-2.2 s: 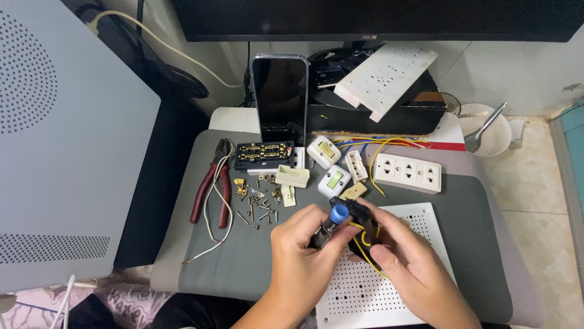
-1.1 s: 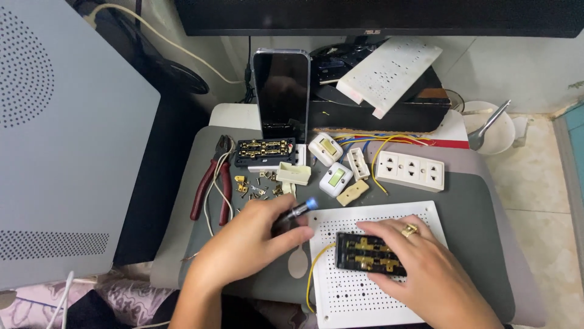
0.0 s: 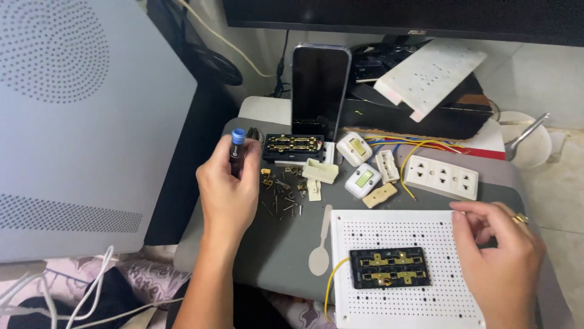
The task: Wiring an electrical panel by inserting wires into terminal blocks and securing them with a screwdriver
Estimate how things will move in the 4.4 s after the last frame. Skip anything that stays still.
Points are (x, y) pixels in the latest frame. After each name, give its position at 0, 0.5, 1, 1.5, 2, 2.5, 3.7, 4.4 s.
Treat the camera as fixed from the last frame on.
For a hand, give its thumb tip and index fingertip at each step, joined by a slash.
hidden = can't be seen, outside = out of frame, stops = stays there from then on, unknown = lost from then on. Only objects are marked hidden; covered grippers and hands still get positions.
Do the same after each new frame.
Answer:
black screwdriver with blue cap: (236, 153) (263, 158) (278, 166) (297, 176) (326, 190) (337, 206) (377, 238) (391, 241)
short yellow wire: (408, 155) (408, 155) (408, 155) (431, 173) (350, 175) (386, 200) hidden hidden
left hand: (254, 146)/(253, 159) (280, 155)/(268, 174) (295, 162)/(282, 176) (317, 176)/(317, 176) (347, 195)/(357, 204) (356, 211)/(340, 224) (378, 243)/(384, 236) (385, 245)/(394, 235)
right hand: (463, 213)/(454, 209) (411, 227)/(406, 206) (424, 223)/(413, 199) (460, 222)/(446, 205) (409, 255)/(407, 239) (435, 235)/(423, 223) (425, 255)/(418, 244) (411, 267)/(416, 256)

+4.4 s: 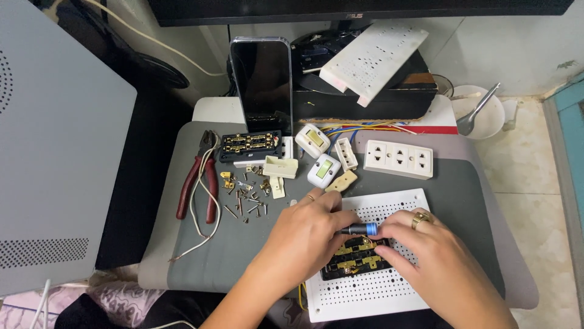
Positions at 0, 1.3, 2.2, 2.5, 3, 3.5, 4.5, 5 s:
black screwdriver with blue cap: (354, 229) (346, 242) (341, 239) (337, 241) (337, 245) (337, 244) (339, 244) (340, 248)
short yellow wire: hidden hidden (329, 259) (293, 301) (274, 316) (272, 314) (279, 313) (275, 317)
left hand: (348, 234)/(356, 222) (335, 243)/(342, 235) (334, 242)/(340, 232) (330, 246)/(328, 244) (329, 251)/(332, 250) (328, 250)/(326, 254) (333, 248)/(331, 243) (334, 257)/(329, 252)
right hand: (376, 251)/(381, 240) (369, 274)/(372, 246) (381, 255)/(372, 249) (378, 254)/(366, 249) (368, 266)/(368, 260) (359, 260)/(364, 262) (362, 258)/(365, 257) (361, 258)/(371, 260)

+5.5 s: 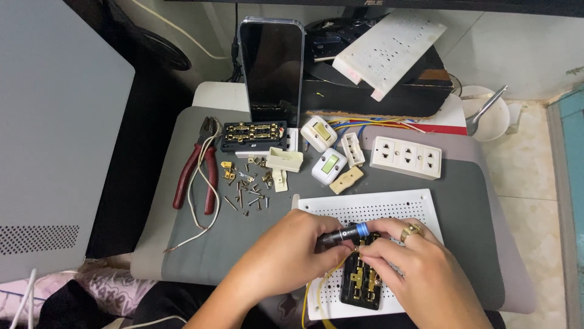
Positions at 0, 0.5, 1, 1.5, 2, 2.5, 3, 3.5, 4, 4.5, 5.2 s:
short yellow wire: (320, 288) (316, 294) (316, 294) (315, 294) (311, 295) (305, 300) (307, 298) (308, 299) (304, 303) (304, 301) (292, 305)
left hand: (346, 248)/(337, 256) (346, 258)/(345, 254) (346, 257)/(338, 255) (345, 255)/(336, 255) (340, 255)/(339, 254) (340, 253)/(338, 253) (341, 253)/(340, 252) (341, 253)/(335, 253) (340, 251)/(337, 252) (344, 251)/(334, 251) (340, 248)/(341, 245)
right hand: (368, 257)/(364, 252) (371, 253)/(367, 246) (365, 256)/(366, 246) (353, 249)/(371, 249) (365, 255)/(363, 242) (363, 258)/(362, 249) (351, 282)/(359, 252) (348, 282)/(363, 250) (353, 282)/(357, 254) (355, 282)/(351, 252) (353, 283)/(356, 253)

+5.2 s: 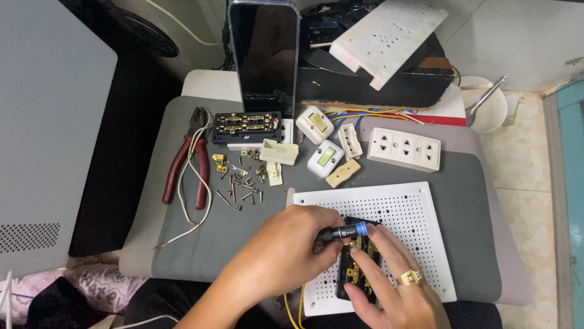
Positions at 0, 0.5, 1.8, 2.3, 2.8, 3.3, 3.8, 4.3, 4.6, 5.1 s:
black screwdriver with blue cap: (341, 232) (343, 223) hidden hidden (339, 198) (338, 236) (338, 232) (343, 241) stops
short yellow wire: (287, 305) (303, 308) (303, 308) (303, 308) (303, 308) (296, 298) (298, 296) (304, 301) (304, 299) (304, 296)
left hand: (336, 244)/(338, 241) (363, 240)/(346, 191) (368, 239)/(389, 218) (373, 238)/(385, 213) (342, 220)/(346, 187) (339, 248)/(325, 249) (339, 247)/(333, 248) (339, 255)/(324, 257) (340, 262)/(322, 260) (341, 260)/(323, 262)

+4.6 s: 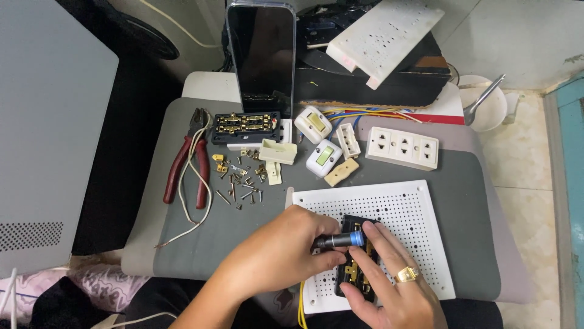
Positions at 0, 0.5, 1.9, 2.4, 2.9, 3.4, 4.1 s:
black screwdriver with blue cap: (338, 240) (339, 240) (330, 218) (339, 223) (371, 231) (370, 226) hidden
black socket base with brass terminals: (358, 259) (358, 259) (359, 258) (359, 259) (358, 267) (359, 266) (356, 271)
short yellow wire: (302, 294) (302, 292) (335, 292) stops
left hand: (339, 258)/(320, 257) (339, 257)/(321, 259) (356, 228)/(338, 190) (362, 229)/(350, 196) (383, 242)/(411, 232) (382, 235)/(407, 227) (381, 243)/(411, 235)

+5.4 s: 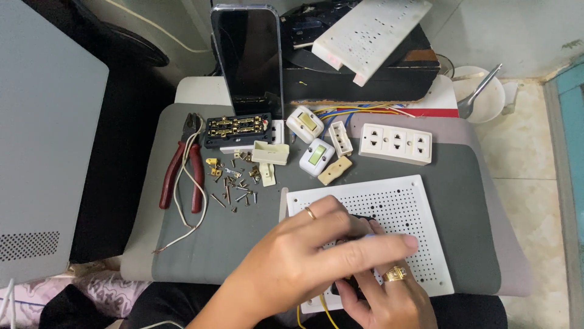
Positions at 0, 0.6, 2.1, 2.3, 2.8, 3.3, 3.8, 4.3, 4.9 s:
black screwdriver with blue cap: (368, 238) (360, 230) (320, 231) (328, 230) (296, 261) (290, 249) (320, 263) (302, 243) (329, 269)
black socket base with brass terminals: (354, 265) (351, 273) (381, 218) (383, 211) (413, 222) (381, 233) (370, 233) (369, 235) (356, 253)
short yellow wire: (298, 315) (298, 315) hidden hidden hidden (342, 310) (339, 310) (339, 311) outside
short yellow wire: (324, 302) (324, 302) (345, 265) (357, 221) (334, 261) (344, 239) (366, 231) (351, 220) (381, 232)
left hand: (371, 245)/(406, 243) (375, 250)/(398, 234) (345, 243)/(309, 252) (344, 236)/(343, 223) (321, 302)/(306, 283) (350, 258)/(332, 249) (359, 260)/(348, 248) (353, 245)/(336, 236) (356, 268)/(361, 254)
right hand: (350, 272)/(349, 243) (345, 271)/(353, 256) (382, 258)/(431, 156) (368, 243)/(407, 161) (399, 246)/(439, 161) (381, 246)/(402, 178) (368, 245)/(392, 187) (373, 246)/(389, 189) (371, 248)/(367, 189)

